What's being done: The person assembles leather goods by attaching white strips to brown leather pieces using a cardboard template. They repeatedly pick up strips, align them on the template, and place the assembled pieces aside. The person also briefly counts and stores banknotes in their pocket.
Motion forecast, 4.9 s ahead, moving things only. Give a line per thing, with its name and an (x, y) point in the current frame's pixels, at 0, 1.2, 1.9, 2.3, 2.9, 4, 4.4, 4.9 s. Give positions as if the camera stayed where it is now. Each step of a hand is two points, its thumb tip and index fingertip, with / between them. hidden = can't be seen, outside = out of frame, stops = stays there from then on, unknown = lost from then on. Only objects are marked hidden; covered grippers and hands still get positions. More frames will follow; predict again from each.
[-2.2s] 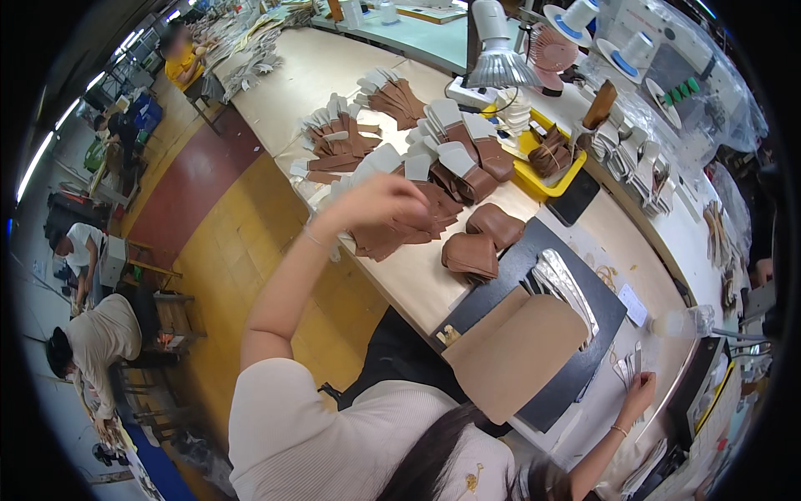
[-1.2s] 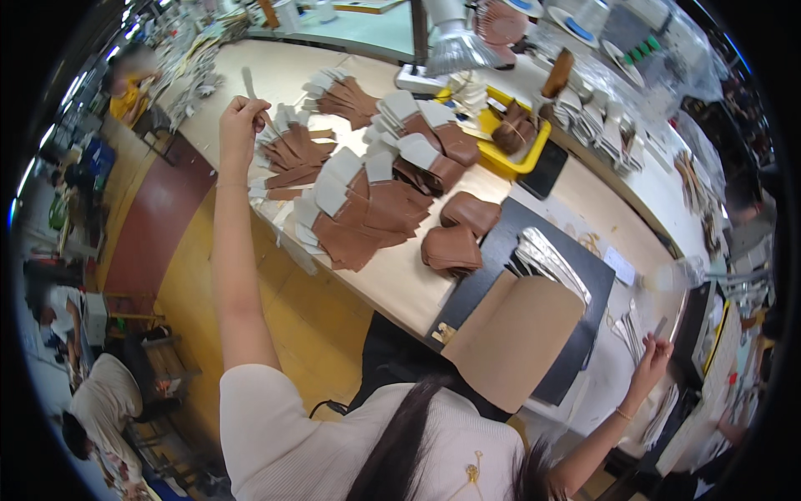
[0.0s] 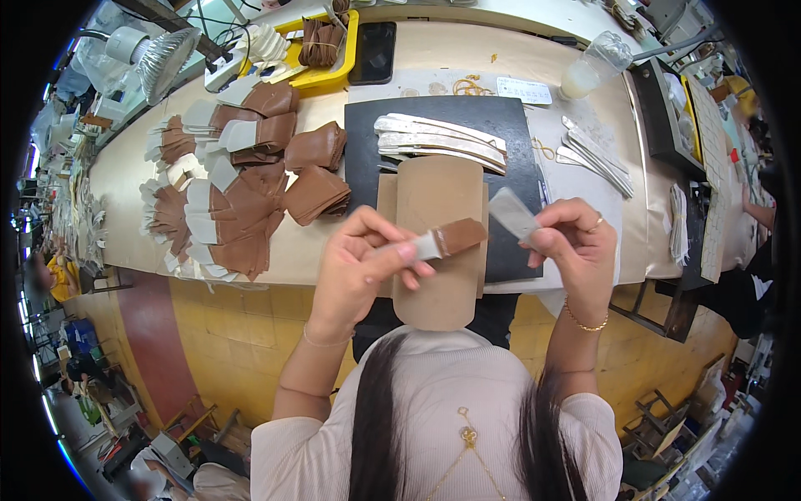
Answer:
brown leather strip with grey tip: (453, 237) (400, 248) (424, 248) (430, 250) (432, 257) (427, 263) (427, 261) (458, 248)
white backing strip: (517, 217) (437, 258) (440, 264) (439, 264) (440, 271) (418, 276) (419, 273) (453, 256)
left hand: (411, 244)/(406, 225) (404, 254)/(413, 237) (396, 250)/(397, 228) (395, 249)/(386, 224) (374, 252)/(360, 219) (375, 251)/(359, 217) (375, 249)/(361, 217) (373, 258)/(352, 227)
right hand: (537, 229)/(538, 223) (449, 254)/(458, 257) (457, 261)/(468, 255) (454, 258)/(472, 257) (492, 271)/(508, 272) (475, 259)/(470, 266) (475, 256)/(470, 262) (386, 323)/(395, 261)

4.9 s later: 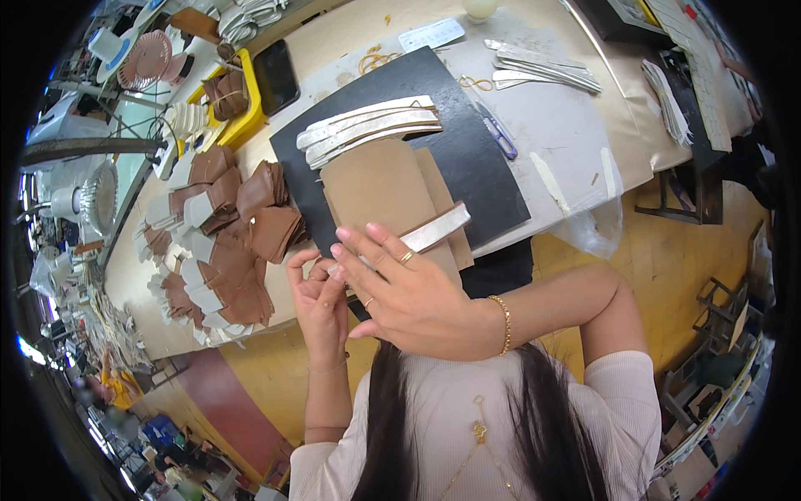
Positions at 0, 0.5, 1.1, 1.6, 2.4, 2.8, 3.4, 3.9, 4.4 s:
brown leather strip with grey tip: (416, 229) (397, 242) (396, 122) hidden hidden hidden hidden hidden hidden
white backing strip: (418, 238) (399, 254) (400, 135) (341, 138) hidden hidden hidden hidden hidden
brown leather strip with grey tip: hidden hidden hidden hidden hidden hidden hidden (299, 241) (409, 239)
white backing strip: hidden hidden (544, 64) (519, 59) (553, 83) (548, 82) (557, 89) (563, 87) (567, 116)
left hand: (340, 272)/(312, 251) (347, 266)/(327, 242) (312, 148)/(312, 134) (284, 206)/(276, 188) (159, 242)/(160, 241) (152, 251)/(151, 247) unknown
right hand: (365, 332)/(350, 271) (454, 273)/(442, 204) (535, 63)/(533, 56) (536, 64)/(538, 59) (544, 90)/(541, 86) (537, 87)/(539, 81) (543, 79)/(544, 74) (560, 70)/(560, 69) (566, 107)/(564, 100)

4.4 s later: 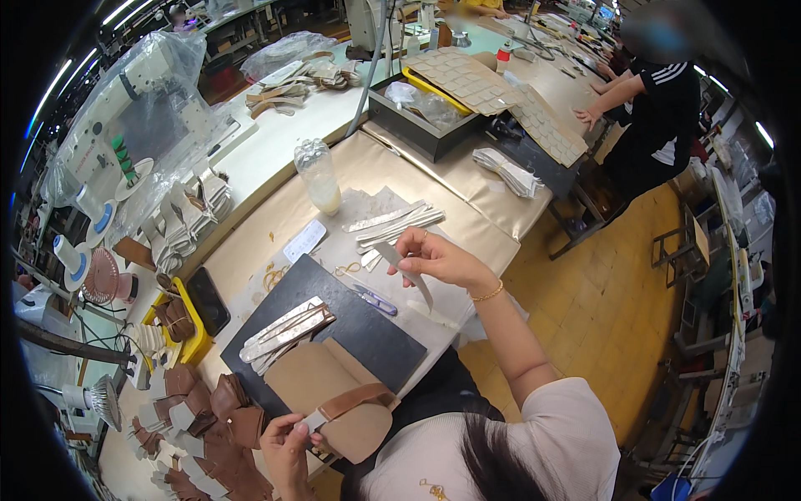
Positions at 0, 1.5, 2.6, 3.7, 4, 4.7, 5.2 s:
white backing strip: (407, 269) (415, 295) (402, 295) (397, 297) (395, 298) (388, 301) (384, 304)
right hand: (402, 264)/(401, 257) (413, 292)/(411, 283) (406, 297)/(402, 289) (405, 300)/(401, 292) (405, 301)/(399, 294) (399, 303)/(395, 295) (396, 305)/(392, 297)

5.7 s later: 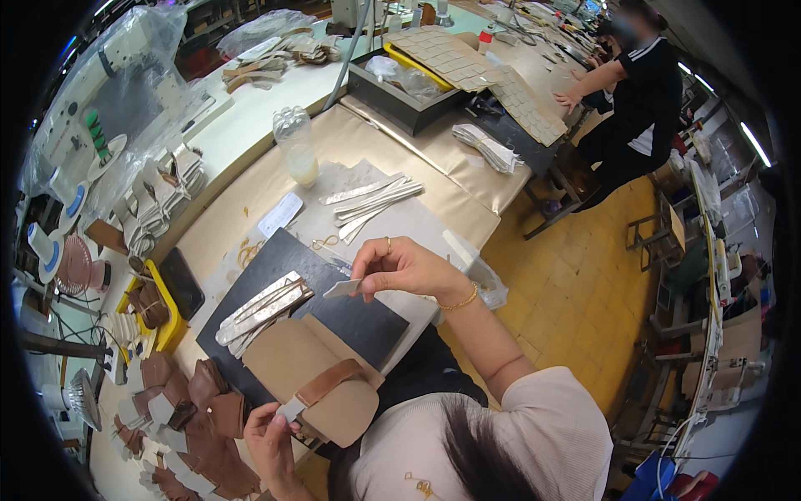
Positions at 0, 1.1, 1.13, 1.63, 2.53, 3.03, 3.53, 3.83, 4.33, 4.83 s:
brown leather strip with grey tip: (325, 382) (299, 403) (296, 401) (301, 398) (312, 391) (317, 387) (326, 389) (323, 392) (321, 391) (327, 396)
white backing strip: (350, 287) (352, 377) (349, 374) (351, 374) (353, 380) (351, 385) (349, 394) (344, 405) (337, 408) (322, 394)
left hand: (278, 415)/(272, 404) (289, 416)/(293, 405) (291, 416)/(292, 404) (297, 415)/(291, 401) (294, 417)/(281, 401) (295, 415)/(277, 401) (294, 421)/(271, 409) (293, 421)/(270, 411) (292, 419)/(270, 409) (283, 428)/(261, 416)
right hand: (365, 287)/(357, 278) (312, 394)/(323, 389) (311, 393)/(322, 387) (316, 391)/(324, 384) (321, 383)/(331, 377) (336, 377)/(350, 364) (356, 356)/(369, 355) (351, 364)/(362, 364) (345, 369)/(356, 367) (333, 355)/(328, 346)

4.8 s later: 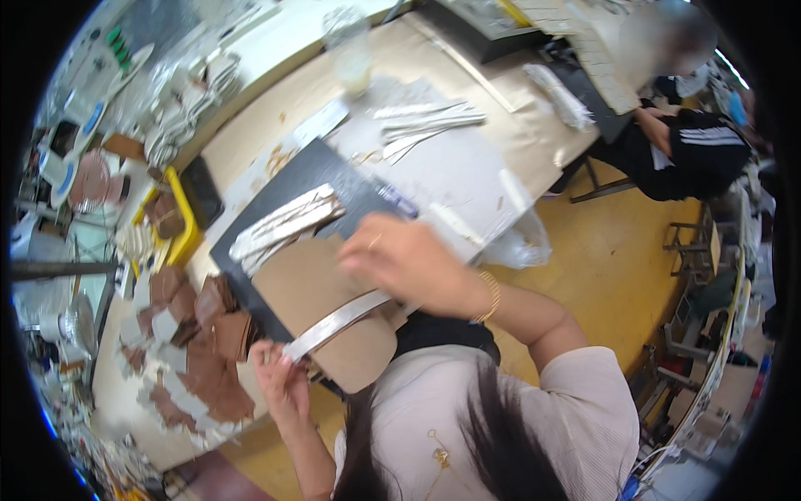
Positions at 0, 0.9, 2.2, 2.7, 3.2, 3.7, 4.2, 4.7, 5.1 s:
white backing strip: (335, 322) (356, 312) (317, 180) hidden hidden hidden hidden hidden hidden
brown leather strip with grey tip: hidden hidden hidden (211, 418) (149, 437) (156, 423) (167, 403) hidden hidden
white backing strip: hidden hidden (411, 104) (430, 65) (412, 73) (431, 137) (320, 279) (288, 292) (287, 292)
left hand: (287, 359)/(265, 343) (299, 346)/(288, 329) (177, 410)/(176, 405) (204, 434)/(207, 440) (146, 441)/(141, 438) (117, 432)/(109, 418) (151, 477)/(143, 469) (183, 418)/(178, 404) (226, 358)/(226, 344)
right hand: (355, 287)/(353, 275) (402, 300)/(378, 257) (424, 101)/(417, 95) (439, 63)/(436, 60) (418, 78)/(415, 73) (444, 144)/(434, 128) (355, 278)/(338, 268) (268, 361)/(264, 356) (268, 355)/(264, 352)

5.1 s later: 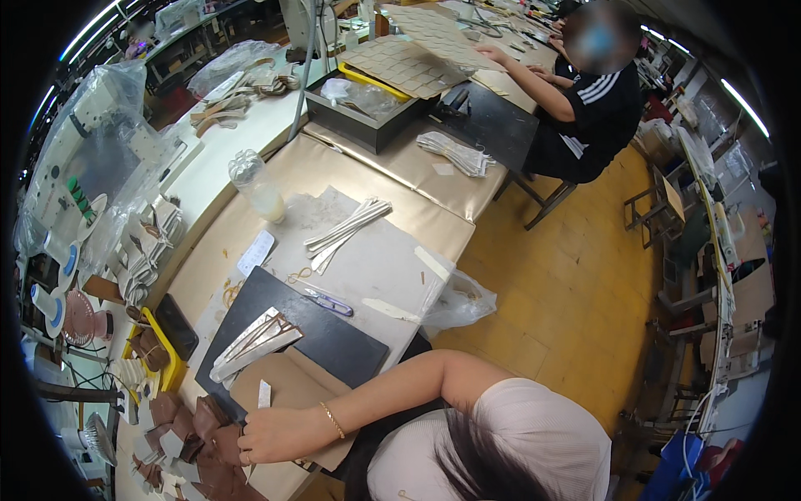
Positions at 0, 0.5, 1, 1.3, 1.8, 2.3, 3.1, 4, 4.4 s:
brown leather strip with grey tip: hidden hidden outside outside outside outside outside (227, 473) (310, 413)
white backing strip: (263, 401) (263, 400) (262, 431) (264, 428) (273, 395) (268, 397) (269, 397) (257, 397) (302, 323)
left hand: (225, 458)/(223, 447) (193, 459)/(193, 450) unknown
right hand: (261, 454)/(257, 451) (262, 452)/(257, 450) (268, 439)/(255, 447) (272, 437)/(257, 444) (273, 447)/(258, 450) (266, 450)/(258, 450) (266, 450)/(258, 451) (274, 389)/(257, 390) (326, 325)/(312, 318)

